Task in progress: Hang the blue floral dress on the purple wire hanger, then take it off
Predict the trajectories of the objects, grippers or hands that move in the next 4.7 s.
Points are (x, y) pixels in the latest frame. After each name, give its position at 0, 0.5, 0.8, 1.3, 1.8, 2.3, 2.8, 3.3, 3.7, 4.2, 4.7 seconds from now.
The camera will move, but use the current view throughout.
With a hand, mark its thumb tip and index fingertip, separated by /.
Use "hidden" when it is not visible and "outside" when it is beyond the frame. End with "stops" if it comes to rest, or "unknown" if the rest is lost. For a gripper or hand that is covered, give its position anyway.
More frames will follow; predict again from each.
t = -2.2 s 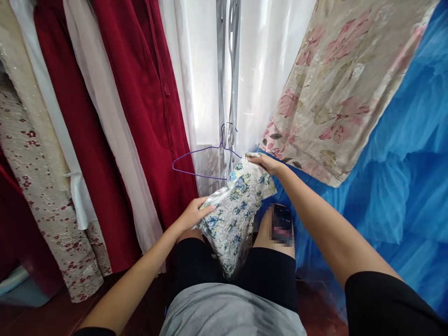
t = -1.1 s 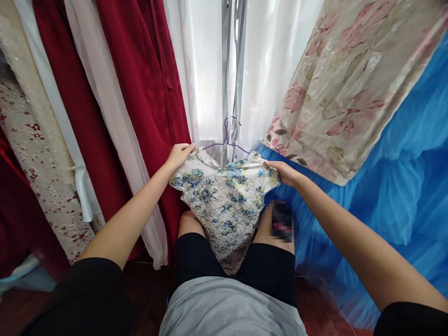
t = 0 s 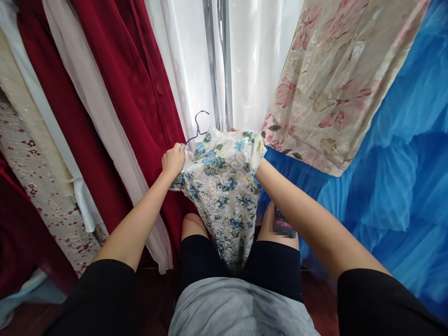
blue floral dress: (225, 187) (170, 227) (227, 202) (231, 204) (230, 205) (231, 200) (236, 198) (232, 191) (234, 195) (230, 206) (239, 202)
purple wire hanger: (200, 136) (208, 141) (214, 145) (229, 155) stops

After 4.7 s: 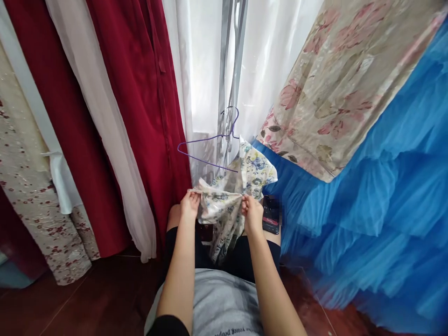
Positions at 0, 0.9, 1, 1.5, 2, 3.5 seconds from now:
blue floral dress: (233, 198) (238, 265) (246, 271) (255, 250) (218, 203) (224, 197)
right hand: (245, 195)/(243, 200) (242, 255)/(233, 247) (255, 261)/(246, 253) (275, 235)/(268, 233) (242, 168)/(243, 165) (269, 155)/(252, 163)

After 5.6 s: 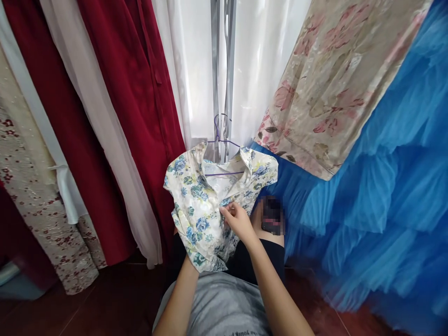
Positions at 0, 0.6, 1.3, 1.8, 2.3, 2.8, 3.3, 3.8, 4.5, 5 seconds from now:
blue floral dress: (214, 205) (224, 203) (226, 196) (228, 201) (224, 196) (225, 198) (227, 200) (218, 191) (229, 215) (225, 233)
left hand: (202, 215)/(209, 212) (204, 220)/(189, 215) (232, 215)/(236, 213) (225, 190)/(228, 191) (220, 149)/(225, 148) (219, 158)/(225, 146) (219, 158)/(229, 150) (175, 147)/(168, 140) (200, 191)/(202, 192) (238, 193)/(238, 186)
right hand: (221, 209)/(226, 214) (237, 213)/(243, 220) (234, 217)/(238, 220) (236, 220)/(240, 223) (235, 215)/(239, 220) (219, 153)/(220, 162) (221, 158)/(223, 165) (220, 178)/(225, 183) (233, 209)/(236, 215) (231, 213)/(241, 217)

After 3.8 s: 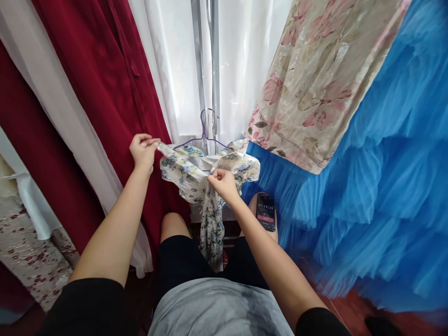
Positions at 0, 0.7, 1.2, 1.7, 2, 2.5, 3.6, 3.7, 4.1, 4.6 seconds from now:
blue floral dress: (209, 191) (221, 216) (217, 237) (239, 271) (234, 258) (249, 253) (214, 202) (212, 200) (215, 198) (214, 191)
purple wire hanger: (205, 148) (205, 148) (205, 148) (205, 148) (205, 148) (205, 148) (205, 148) (205, 148) (205, 148) (195, 135)
left hand: (159, 146)/(151, 139) (190, 192)/(191, 194) (228, 193)/(229, 186) (229, 250)/(216, 256) (233, 234)/(223, 244) (239, 263)/(240, 243) (166, 174)/(172, 175) (163, 164)/(169, 164) (178, 147)/(176, 145) (188, 144)/(186, 148)
right hand: (210, 178)/(215, 183) (225, 209)/(228, 215) (223, 215)/(233, 219) (247, 270)/(242, 259) (243, 266)/(241, 246) (265, 247)/(261, 232) (233, 154)/(232, 154) (235, 152)/(233, 153) (237, 150)/(235, 156) (246, 132)/(251, 138)

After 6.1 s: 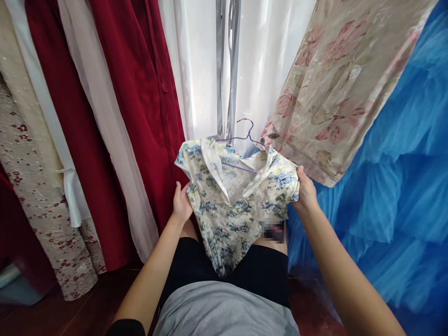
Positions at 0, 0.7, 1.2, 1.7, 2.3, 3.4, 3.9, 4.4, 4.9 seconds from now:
blue floral dress: (231, 205) (225, 211) (224, 211) (230, 204) (224, 195) (229, 189) (247, 200) (237, 241) (258, 277)
purple wire hanger: (245, 152) (231, 158) stops
left hand: (183, 181)/(198, 181) (207, 233)/(203, 224) (206, 234)/(203, 226) (229, 233)/(227, 229) (231, 245)/(236, 241) (176, 160)/(176, 164) (216, 193)/(217, 194) (227, 203)/(247, 207) (228, 251)/(224, 253)
right hand: (295, 164)/(285, 168) (273, 201)/(273, 203) (232, 219)/(236, 229) (233, 224)/(238, 234) (234, 153)/(235, 159) (233, 185)/(237, 192) (258, 204)/(256, 204) (234, 234)/(229, 230) (272, 263)/(279, 264)

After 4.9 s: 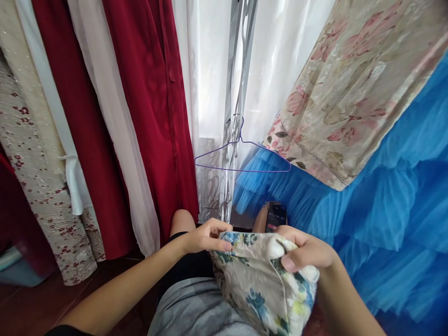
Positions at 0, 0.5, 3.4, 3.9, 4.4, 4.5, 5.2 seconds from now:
blue floral dress: (265, 278) (233, 222) hidden hidden (215, 201) (218, 200) (219, 201)
left hand: (233, 249)/(228, 251) (193, 200)/(187, 200) unknown
right hand: (281, 265)/(287, 266) (262, 189)/(257, 183) (286, 266)/(261, 248) (260, 251)/(248, 261) (239, 218)/(238, 221) (231, 214)/(234, 218) (226, 216)/(227, 220)

